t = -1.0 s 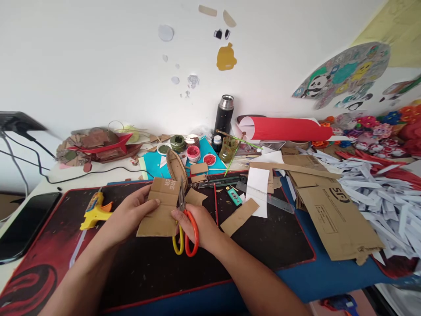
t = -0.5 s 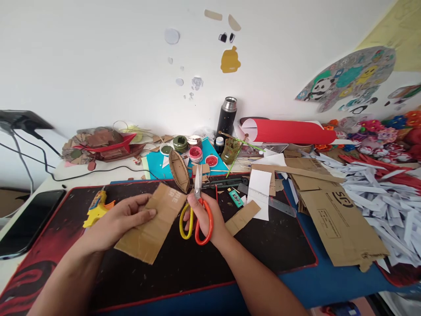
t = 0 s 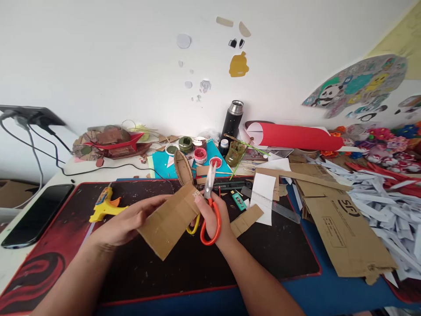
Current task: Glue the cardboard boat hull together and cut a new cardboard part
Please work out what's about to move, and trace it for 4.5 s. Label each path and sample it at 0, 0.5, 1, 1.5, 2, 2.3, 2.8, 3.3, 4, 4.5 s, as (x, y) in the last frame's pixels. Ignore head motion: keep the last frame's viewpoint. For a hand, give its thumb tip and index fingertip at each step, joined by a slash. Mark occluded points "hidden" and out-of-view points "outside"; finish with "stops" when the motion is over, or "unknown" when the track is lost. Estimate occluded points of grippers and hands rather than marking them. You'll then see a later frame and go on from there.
scissors with red and yellow handles: (207, 206) (206, 209) (188, 220) (181, 229) (179, 232) (181, 229) (181, 227) (182, 226) (185, 226) (187, 224)
creased cardboard piece with white print: (170, 220) (177, 182) (163, 154) (160, 158) (164, 161) (165, 163) (167, 164) (168, 166) stops
left hand: (153, 215)/(176, 205) (165, 174)/(165, 180) (147, 137)/(148, 139) (145, 142)/(147, 140) (151, 144)/(153, 142) (153, 145)/(156, 144) (156, 147)/(159, 146) (157, 148)/(160, 147) stops
right hand: (196, 195)/(196, 200) (193, 197)/(195, 202) (178, 215)/(173, 215) (166, 234)/(166, 226) (165, 233)/(164, 227) (166, 235)/(166, 226) (167, 234)/(166, 226) (168, 234)/(168, 225) (168, 227)/(172, 229) (169, 225)/(177, 231)

